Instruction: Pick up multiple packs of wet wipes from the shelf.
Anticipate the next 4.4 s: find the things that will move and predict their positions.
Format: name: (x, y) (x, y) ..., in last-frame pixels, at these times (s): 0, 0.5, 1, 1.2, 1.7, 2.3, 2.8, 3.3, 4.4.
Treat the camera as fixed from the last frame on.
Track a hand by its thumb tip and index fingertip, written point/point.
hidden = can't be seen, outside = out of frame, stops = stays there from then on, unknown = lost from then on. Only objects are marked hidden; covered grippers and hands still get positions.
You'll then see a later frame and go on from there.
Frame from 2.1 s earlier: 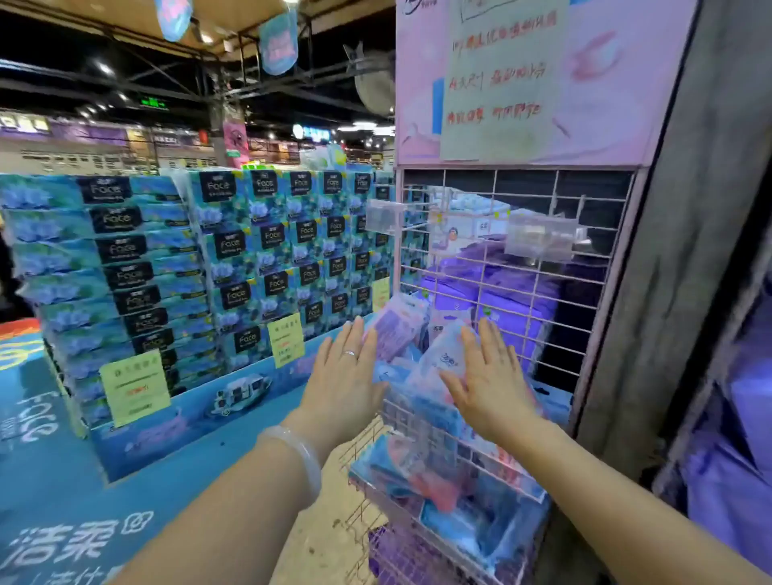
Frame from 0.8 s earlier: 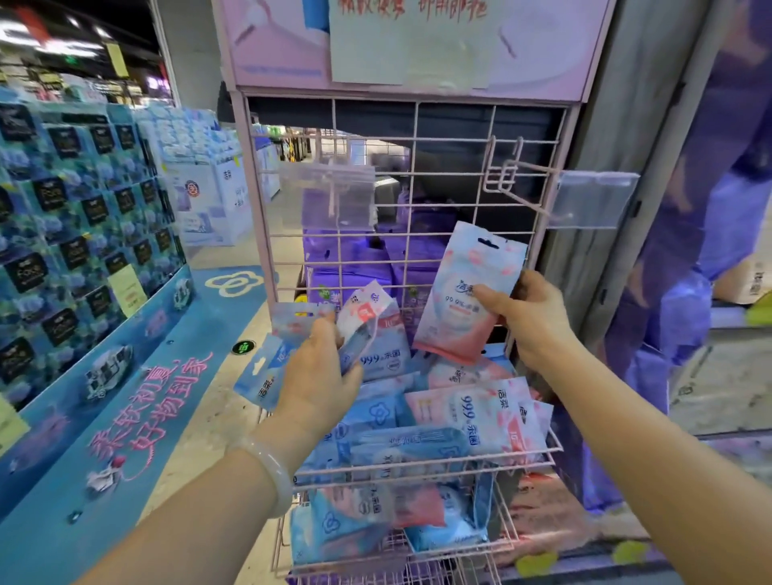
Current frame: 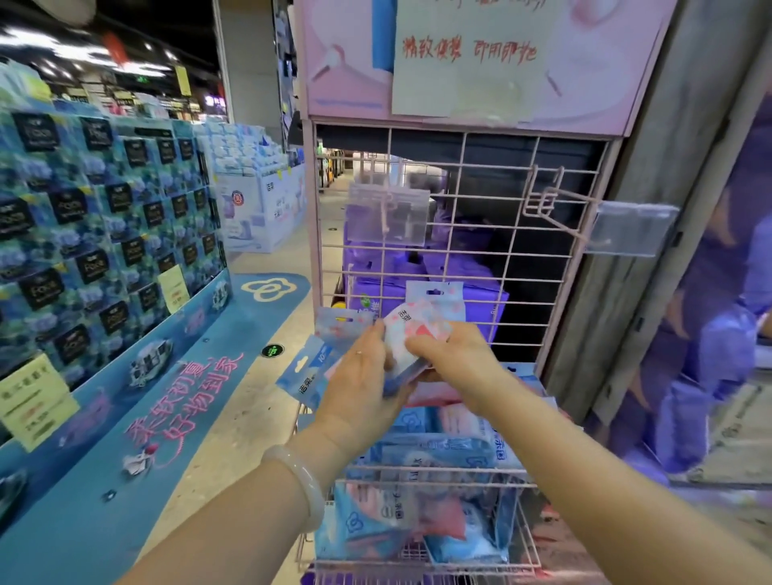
blue and pink 99.9% wipes pack: (410, 338) (443, 326) (433, 381) (454, 340) (464, 345) (406, 329) (289, 347) (321, 337) (335, 327)
blue EDI wipes pack: (311, 372) (342, 379) (346, 374) (366, 356) (401, 362) (417, 399) (420, 385) (436, 375) (449, 369)
left hand: (409, 388)/(383, 334) (312, 367)/(282, 336) (312, 352)/(310, 361) (351, 318)/(352, 323) (401, 304)/(404, 301) (402, 361)/(388, 342) (298, 362)/(298, 352) (327, 356)/(317, 352) (339, 338)/(343, 326)
right hand: (405, 343)/(406, 346) (461, 299)/(464, 290) (439, 351)/(438, 346) (475, 310)/(473, 302) (478, 309)/(474, 302) (423, 300)/(422, 300) (440, 326)/(448, 324) (458, 307)/(464, 302) (386, 363)/(375, 331)

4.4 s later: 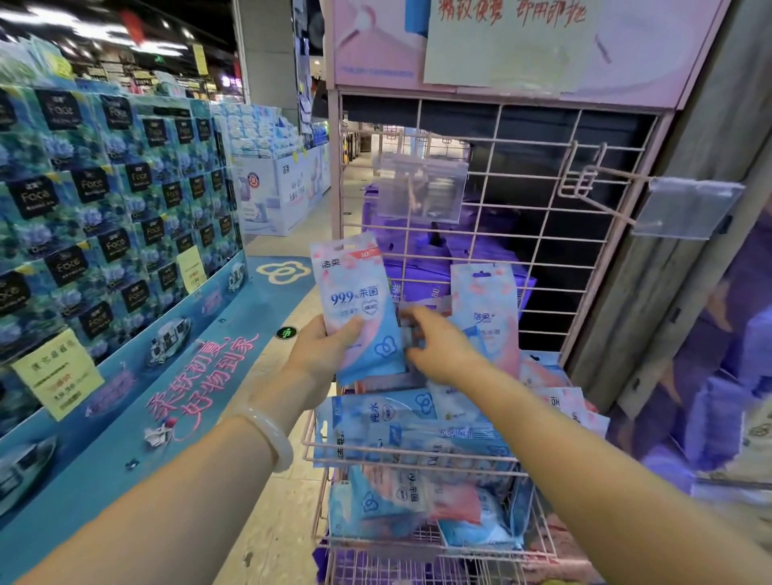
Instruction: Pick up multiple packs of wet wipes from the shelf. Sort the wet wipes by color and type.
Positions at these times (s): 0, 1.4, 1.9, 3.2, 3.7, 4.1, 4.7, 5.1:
pink wet wipes pack: (486, 314) (486, 314) (486, 314) (324, 300) (332, 312) (267, 330) (308, 332) (312, 328)
pink wet wipes pack: hidden (443, 376) (459, 369) (334, 356) (327, 373) (260, 386) (303, 389) (306, 383)
blue and pink 99.9% wipes pack: (358, 309) (348, 340) stops
blue EDI wipes pack: (473, 356) (476, 377) (481, 382) (450, 388) (464, 346) (401, 414) (415, 414) (441, 357)
blue EDI wipes pack: (380, 420) (380, 420) (380, 420) (380, 420) (380, 420) (380, 420) (376, 441) (396, 340)
left hand: (361, 321)/(365, 308) (406, 353)/(386, 316) (446, 372)/(409, 360) (320, 319)/(333, 316) (318, 335)/(321, 328) (256, 343)/(267, 337) (299, 349)/(297, 347) (301, 344)/(309, 339)
right hand: (408, 347)/(396, 314) (476, 324)/(482, 333) (516, 330)/(521, 315) (458, 390)/(470, 394) (467, 344)/(487, 311) (393, 422)/(378, 377) (390, 438)/(389, 402) (421, 361)/(428, 338)

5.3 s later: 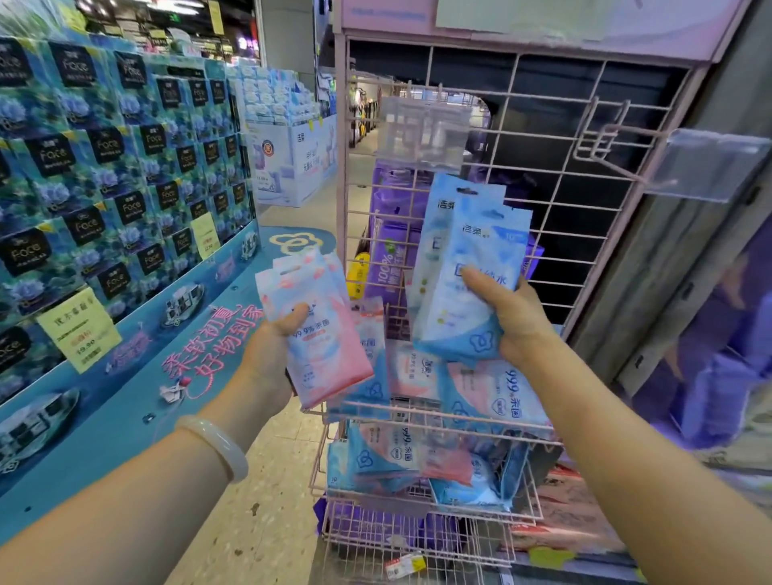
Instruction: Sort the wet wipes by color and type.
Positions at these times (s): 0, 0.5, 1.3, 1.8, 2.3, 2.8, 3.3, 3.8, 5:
pink wet wipes pack: (316, 332) (357, 341) (393, 328) (363, 330) (260, 316) (277, 353) (303, 350) (311, 345) (345, 327)
blue EDI wipes pack: (480, 283) (433, 357) (429, 367) stops
blue EDI wipes pack: (446, 241) (452, 277) (454, 287) stops
blue and pink 99.9% wipes pack: (501, 396) (501, 396) (526, 375) (573, 297) (407, 283) (352, 359) (362, 358) (366, 357) hidden
left hand: (312, 307)/(328, 306) (357, 314)/(375, 320) (391, 296)/(402, 296) (356, 295)/(371, 299) (251, 280)/(280, 285) (274, 317)/(296, 326) (301, 316)/(320, 332) (310, 307)/(328, 318) (345, 301)/(362, 317)
right hand: (460, 278)/(464, 263) (413, 349)/(437, 315) (531, 352)/(564, 350) (598, 250)/(612, 251) (420, 230)/(439, 239) (351, 337)/(354, 315) (355, 325)/(379, 296) (364, 327)/(373, 288) (385, 311)/(379, 302)

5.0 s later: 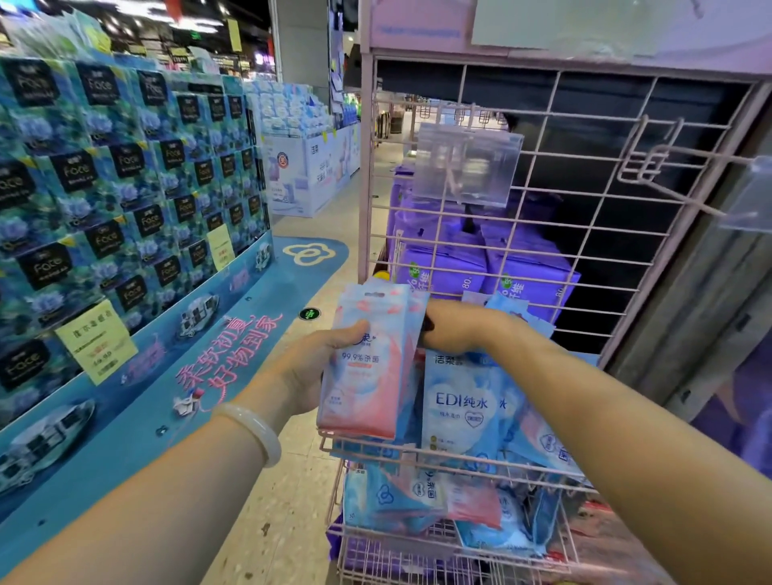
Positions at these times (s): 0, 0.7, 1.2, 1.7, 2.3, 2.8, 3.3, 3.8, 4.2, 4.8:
pink wet wipes pack: (368, 359) (387, 369) (321, 326) (271, 332) (308, 321) (358, 359) (361, 357) (393, 376) hidden hidden
blue and pink 99.9% wipes pack: hidden hidden (365, 325) (322, 319) (360, 312) (403, 353) (400, 356) (372, 313) stops
blue EDI wipes pack: (462, 408) (464, 408) (479, 402) (441, 405) stops
blue EDI wipes pack: (519, 332) (532, 338) (542, 343) (546, 384) stops
blue and pink 99.9% wipes pack: hidden hidden (347, 386) (308, 389) (342, 380) hidden hidden hidden hidden (388, 392)
blue and pink 99.9% wipes pack: (549, 440) (549, 440) (549, 440) (549, 440) (549, 440) (549, 440) (549, 440) (549, 440) (549, 440) (585, 432)
pink wet wipes pack: hidden hidden (412, 398) (390, 403) (478, 258) (487, 371) (476, 385) (502, 376) (422, 384) (343, 356)
left hand: (368, 332)/(385, 348) (397, 344)/(400, 346) (322, 294)/(332, 294) (262, 296)/(280, 294) (301, 287)/(319, 286) (368, 333)/(375, 331) (368, 328)/(354, 315) (389, 342)/(394, 334) (424, 346)/(439, 356) (343, 338)/(351, 327)
right hand: (409, 340)/(401, 329) (457, 415)/(449, 341) (470, 399)/(486, 328) (404, 428)/(399, 367) (464, 305)/(472, 213) (520, 396)/(509, 380) (483, 398)/(544, 350) (515, 400)/(523, 386) (431, 414)/(448, 401) (584, 443)/(642, 430)

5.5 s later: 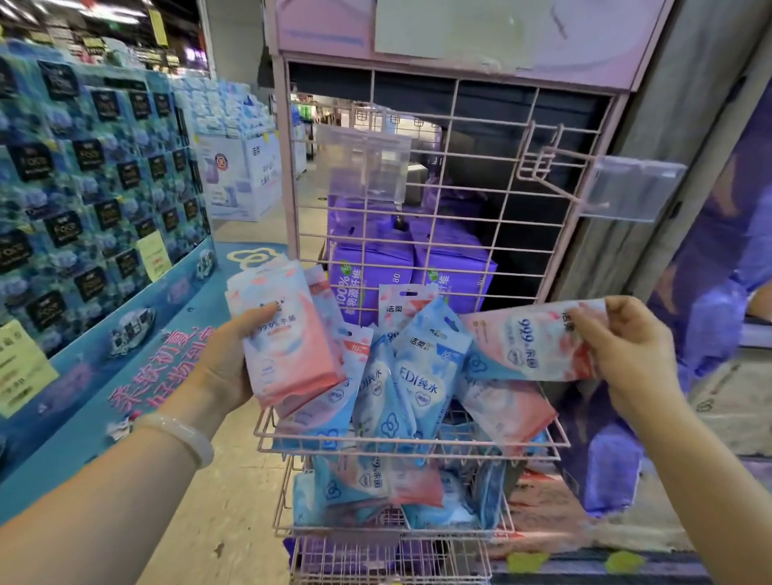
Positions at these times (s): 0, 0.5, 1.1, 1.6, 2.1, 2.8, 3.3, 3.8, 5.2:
blue and pink 99.9% wipes pack: (531, 341) (441, 290) (295, 369) (305, 319) (327, 338) stops
pink wet wipes pack: (283, 335) (228, 338) (221, 374) (234, 318) (237, 366) (342, 360) hidden hidden hidden
pink wet wipes pack: (507, 413) (507, 413) (507, 413) (507, 413) (498, 399) (455, 353) (382, 383) (355, 379) (347, 376)
left hand: (280, 309)/(297, 306) (221, 310)/(242, 310) (224, 351)/(247, 350) (233, 298)/(260, 295) (243, 341)/(259, 347) (344, 342)/(359, 330) (371, 365)/(370, 332) (332, 357)/(343, 338) (319, 349)/(332, 335)
right hand: (573, 307)/(587, 312) (507, 236)/(519, 233) (308, 361)/(335, 308) (317, 322)/(320, 281) (501, 387)/(519, 375) (455, 354)/(456, 350) (424, 358)/(432, 372) (522, 349)/(511, 339) (515, 344)/(509, 331)

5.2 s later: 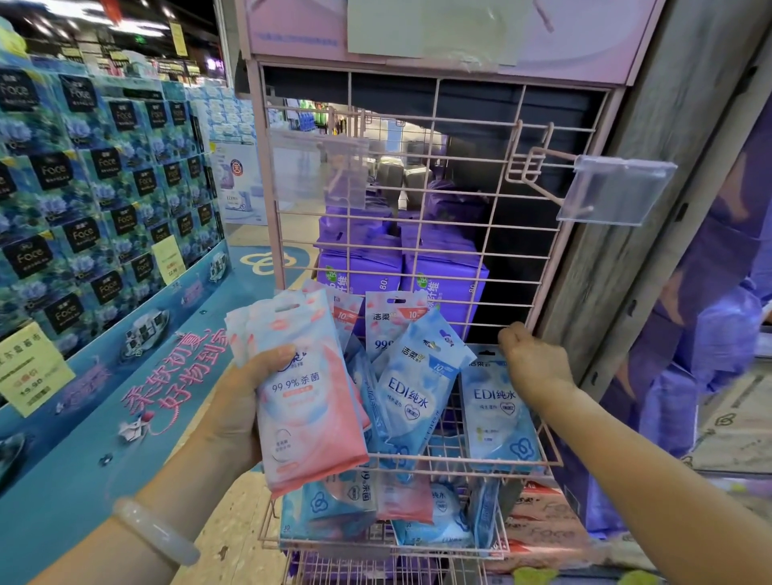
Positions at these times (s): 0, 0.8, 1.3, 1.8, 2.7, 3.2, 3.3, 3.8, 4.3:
blue EDI wipes pack: (357, 408) (357, 408) (357, 408) (381, 402) (423, 391) (388, 357) (349, 350) (372, 359) (372, 359)
blue EDI wipes pack: (413, 388) (413, 388) (413, 388) (413, 388) (454, 347) (388, 325) (338, 313) (371, 325) (371, 325)
pink wet wipes pack: (308, 392) (312, 391) (266, 397) (198, 409) (230, 398) (246, 401) (247, 402) (279, 403) (282, 400)
blue EDI wipes pack: (499, 413) (484, 411) (522, 367) (333, 395) (449, 383) (382, 389) (353, 387) (378, 406) (378, 406)
blue and pink 99.9% wipes pack: (396, 322) (396, 322) (396, 322) (396, 322) (396, 322) (397, 318) (397, 317) (398, 312) (416, 318)
left hand: (292, 360)/(309, 344) (303, 358)/(322, 345) (262, 355)/(279, 352) (212, 357)/(225, 364) (240, 357)/(258, 350) (249, 363)/(273, 349) (249, 366)/(273, 353) (284, 372)/(305, 358) (282, 366)/(303, 348)
right hand: (510, 354)/(505, 340) (450, 434)/(478, 402) (488, 360)/(504, 370) (320, 399)/(382, 368) (425, 380)/(443, 366) (364, 392)/(417, 316) (338, 391)/(387, 300) (397, 337)/(399, 340) (431, 314)/(434, 320)

